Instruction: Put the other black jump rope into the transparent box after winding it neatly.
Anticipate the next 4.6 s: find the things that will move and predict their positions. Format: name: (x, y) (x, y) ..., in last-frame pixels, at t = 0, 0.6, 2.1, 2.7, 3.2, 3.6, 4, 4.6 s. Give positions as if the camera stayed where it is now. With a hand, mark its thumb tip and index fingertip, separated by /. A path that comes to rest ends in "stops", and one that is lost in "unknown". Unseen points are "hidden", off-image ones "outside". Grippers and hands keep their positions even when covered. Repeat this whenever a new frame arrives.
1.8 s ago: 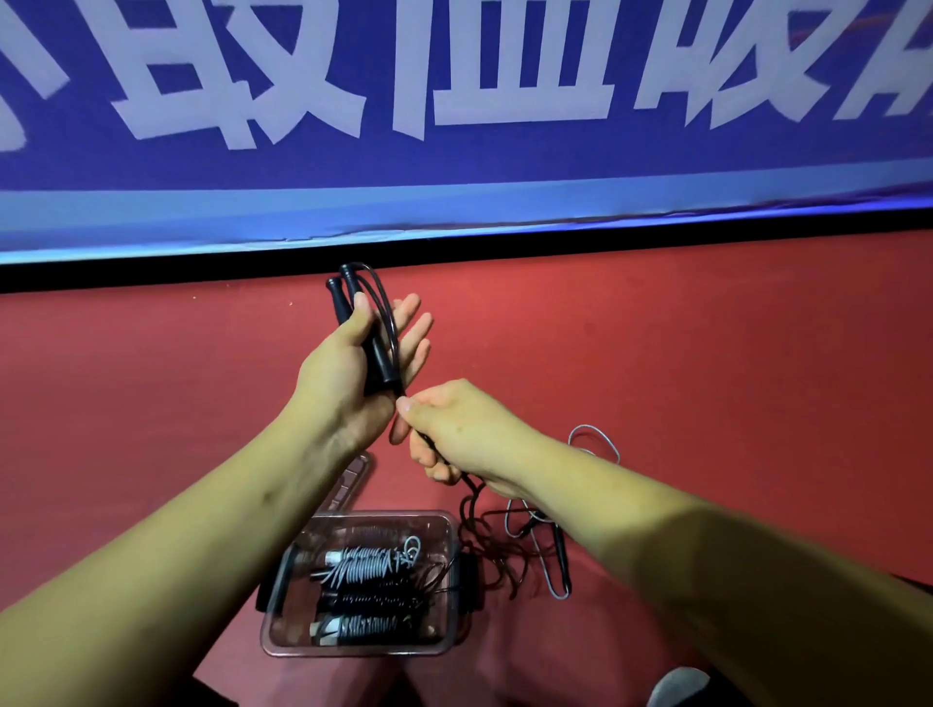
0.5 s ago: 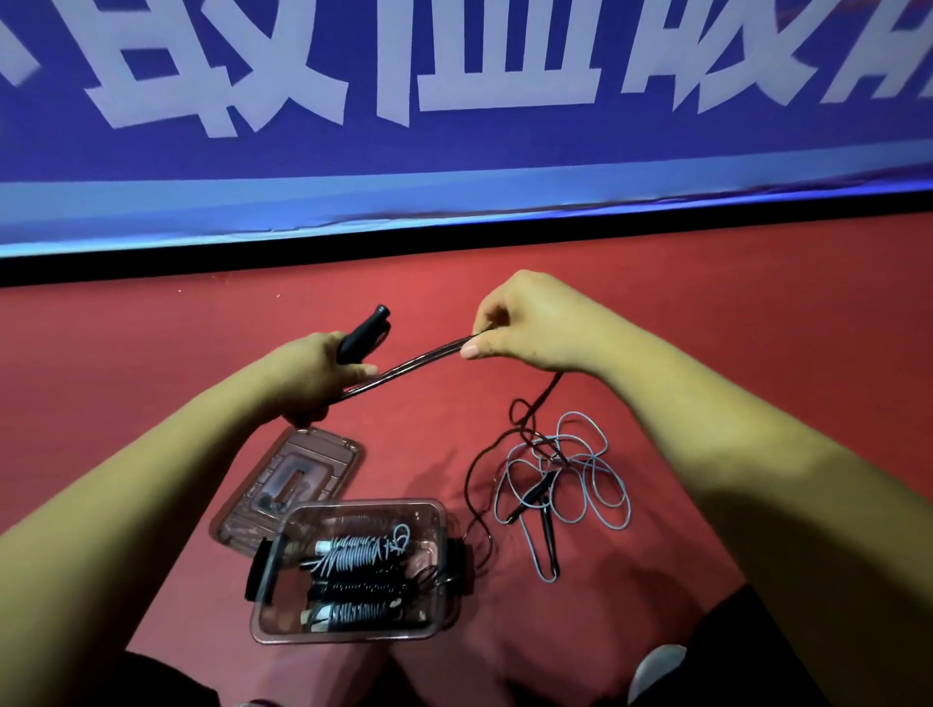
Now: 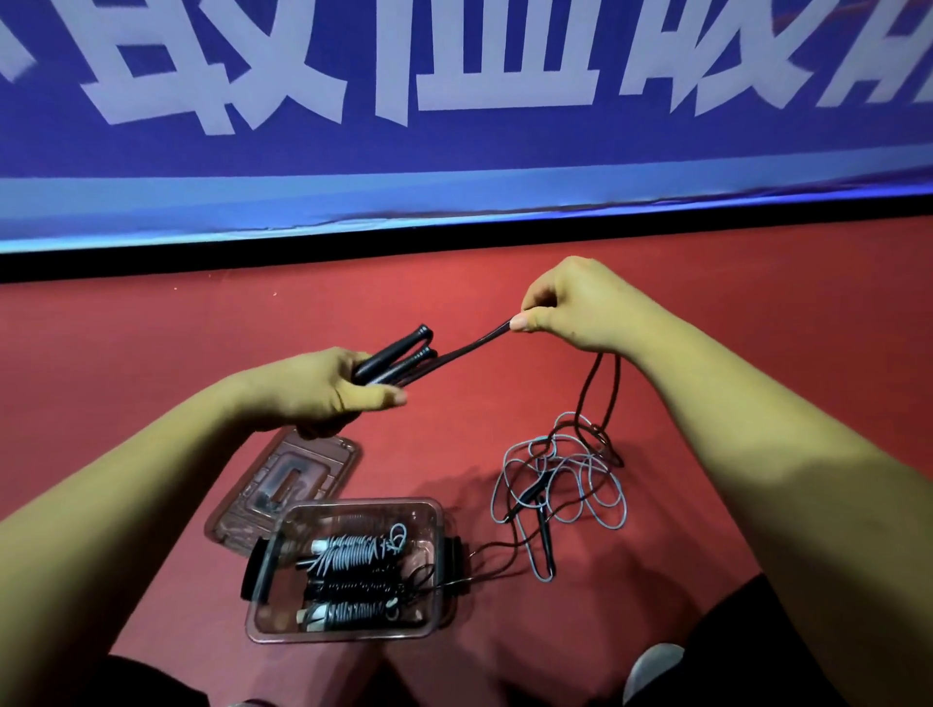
black jump rope: (379, 366) (439, 423) (432, 471) (432, 398) (358, 334) (382, 367) (421, 417) (439, 411)
left hand: (410, 401)/(377, 399) (440, 457)/(438, 441) (461, 503)/(406, 495) (444, 439)/(452, 389) (370, 365)/(355, 350) (374, 387)/(368, 375) (453, 448)/(399, 439) (441, 440)/(461, 367)
right hand: (507, 321)/(524, 327) (494, 309)/(506, 315) (451, 336)/(458, 351) (497, 367)/(477, 371) (428, 371)/(442, 396) (431, 410)/(453, 415) (428, 366)/(431, 375) (462, 375)/(461, 382)

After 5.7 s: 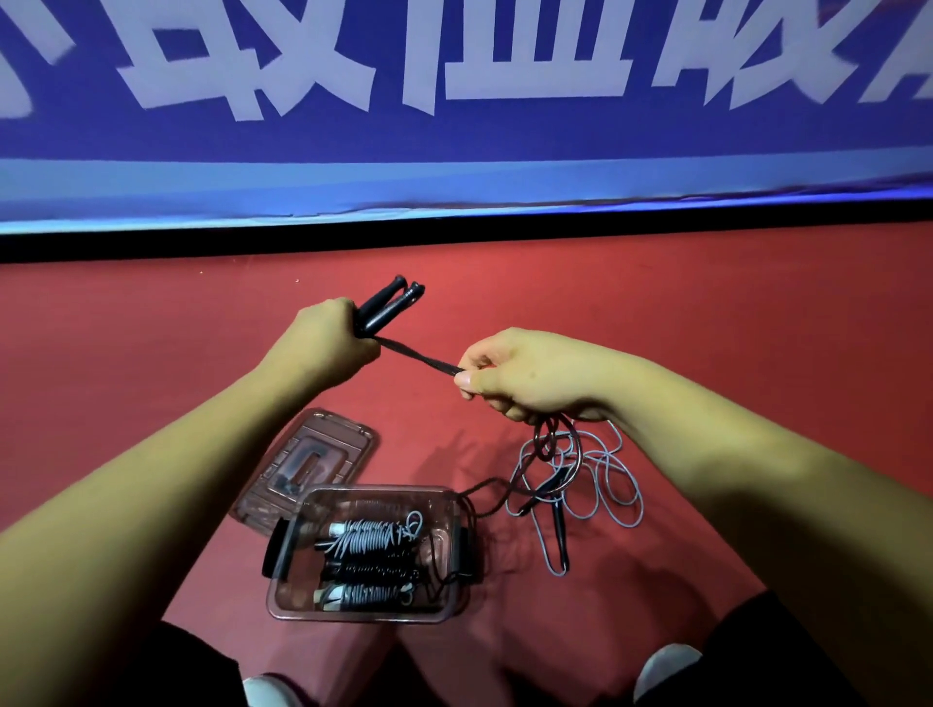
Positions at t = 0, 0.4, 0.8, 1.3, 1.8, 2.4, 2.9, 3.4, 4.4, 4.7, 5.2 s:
black jump rope: (370, 316) (447, 413) (466, 433) (420, 312) (366, 294) (306, 297) (361, 344) (463, 436) (377, 324) (379, 324) (433, 395)
left hand: (364, 340)/(354, 332) (470, 437)/(428, 430) (465, 461)/(466, 438) (454, 345)/(432, 321) (386, 318)/(375, 289) (313, 323)/(301, 311) (346, 358)/(345, 339) (493, 473)/(458, 449) (395, 347)/(383, 308) (397, 339)/(383, 304) (430, 418)/(445, 376)
right hand: (456, 380)/(471, 401) (471, 361)/(490, 376) (480, 358)/(496, 367) (443, 336)/(438, 360) (443, 358)/(447, 377) (444, 364)/(456, 394) (445, 350)/(456, 383) (508, 294)/(516, 319) (437, 347)/(448, 386) (450, 365)/(459, 389) (453, 387)/(479, 398)

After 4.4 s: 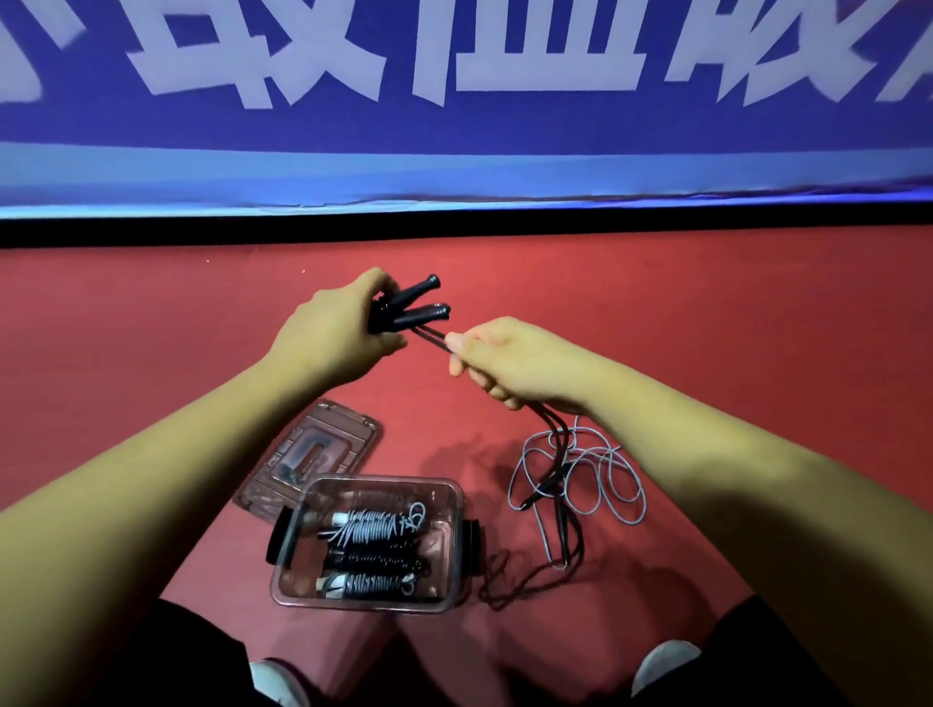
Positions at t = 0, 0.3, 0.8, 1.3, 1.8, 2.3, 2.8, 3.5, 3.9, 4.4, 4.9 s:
black jump rope: (388, 313) (389, 314) (441, 386) (483, 422) (470, 352) (415, 294) (375, 258) (391, 332) (476, 420) (464, 346) (397, 304)
left hand: (404, 337)/(393, 299) (406, 330)/(393, 294) (438, 409)/(453, 368) (517, 456)/(483, 428) (503, 380)/(521, 320) (455, 316)/(428, 282) (415, 273)/(387, 238) (399, 365)/(394, 327) (500, 466)/(482, 441) (505, 362)/(513, 309) (429, 325)/(398, 296)
right hand: (448, 339)/(457, 377) (460, 356)/(469, 380) (463, 378)/(488, 390) (490, 350)/(502, 353) (519, 346)/(510, 355) (471, 311)/(466, 338) (467, 311)/(455, 342) (466, 347)/(470, 357) (507, 321)/(515, 334) (532, 345)/(514, 345) (466, 353)/(478, 365)

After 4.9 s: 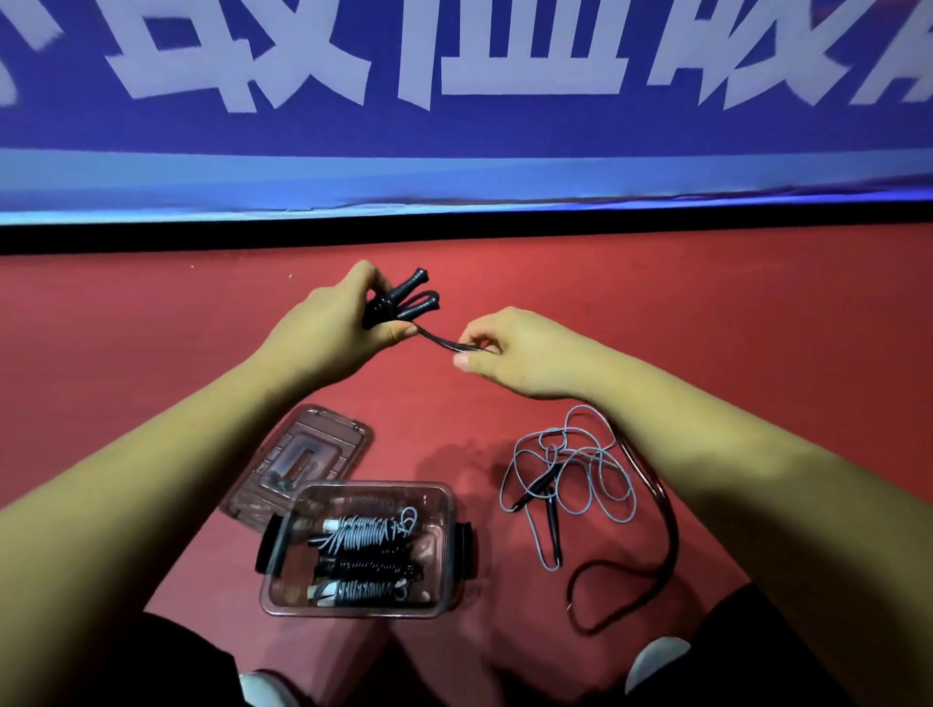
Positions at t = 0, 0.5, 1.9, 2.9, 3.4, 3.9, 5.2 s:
black jump rope: (383, 308) (431, 378) (392, 307) (472, 393) (403, 329) (421, 348) (415, 341)
left hand: (416, 329)/(385, 300) (443, 396)/(439, 370) (423, 322)/(403, 303) (517, 388)/(495, 409) (428, 275)/(436, 287) (440, 368)/(422, 340) (451, 300)/(456, 283)
right hand: (454, 356)/(466, 368) (456, 363)/(463, 370) (465, 351)/(463, 361) (482, 319)/(522, 347) (469, 331)/(468, 350) (467, 354)/(481, 363) (464, 328)/(455, 346)

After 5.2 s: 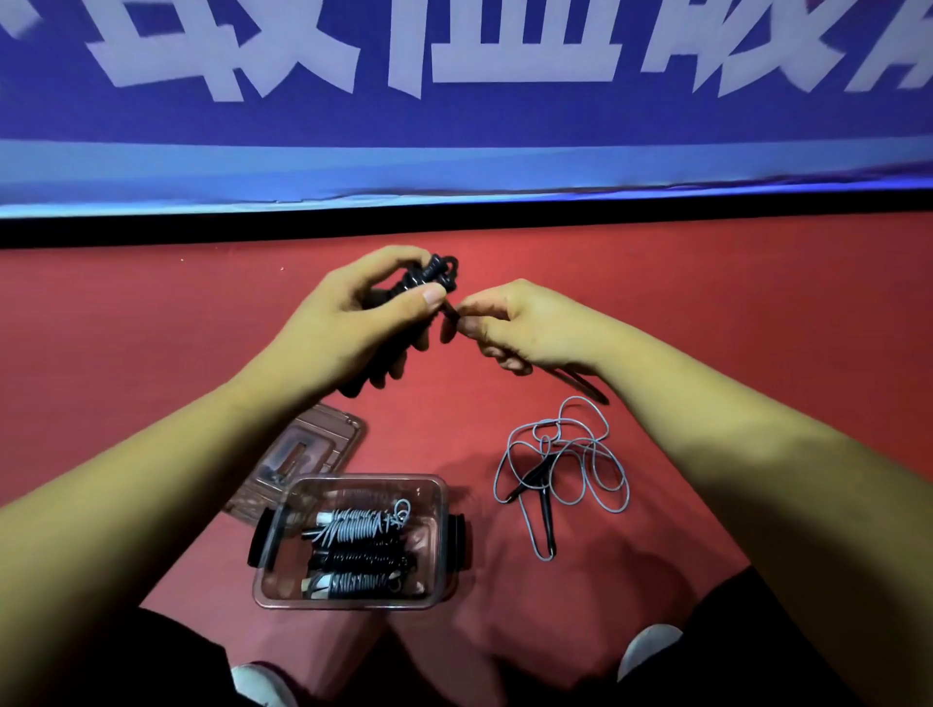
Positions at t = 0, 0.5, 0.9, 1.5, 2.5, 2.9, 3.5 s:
black jump rope: (399, 332) (369, 295) (416, 357) (397, 336) (394, 361) (411, 393) (407, 378)
left hand: (434, 290)/(440, 273) (412, 313)/(397, 279) (455, 388)/(453, 363) (442, 310)/(440, 314) (440, 351)/(410, 339) (410, 426)/(417, 396) (435, 414)/(420, 360)
right hand: (450, 319)/(442, 337) (435, 328)/(458, 346) (447, 331)/(451, 337) (444, 286)/(455, 316) (476, 329)/(471, 330) (458, 378)/(437, 390) (439, 345)/(436, 355)

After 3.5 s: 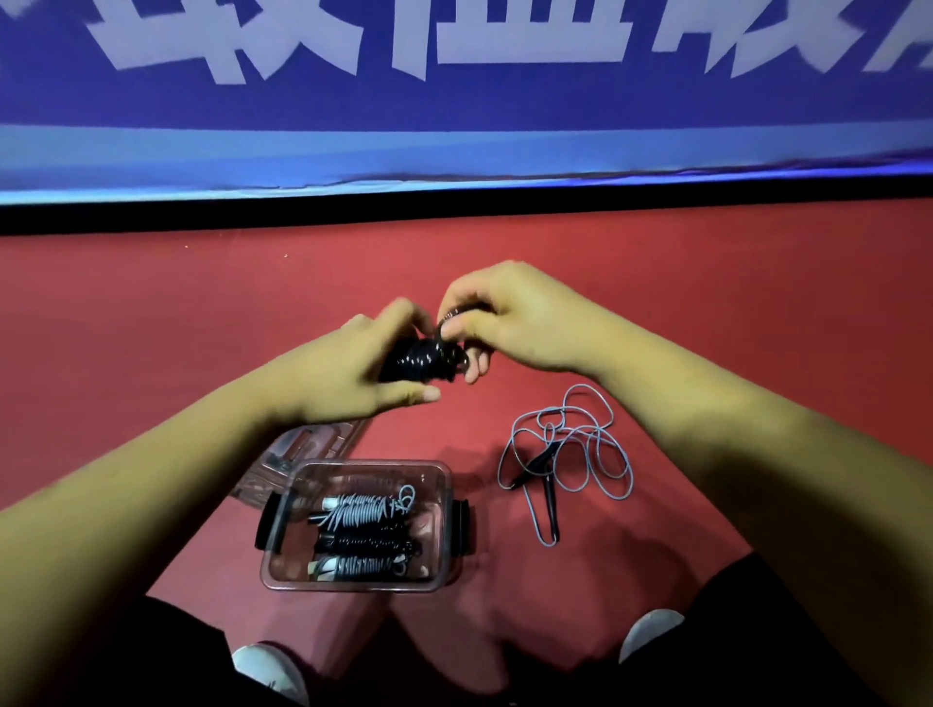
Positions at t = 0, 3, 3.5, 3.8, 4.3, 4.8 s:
black jump rope: (414, 360) (381, 402) (411, 381) (401, 388) (400, 399) (427, 411)
right hand: (446, 327)/(443, 337) (446, 331)/(460, 324) (488, 295)/(484, 310) (465, 303)/(439, 293) (458, 325)/(465, 327) (470, 325)/(467, 336)

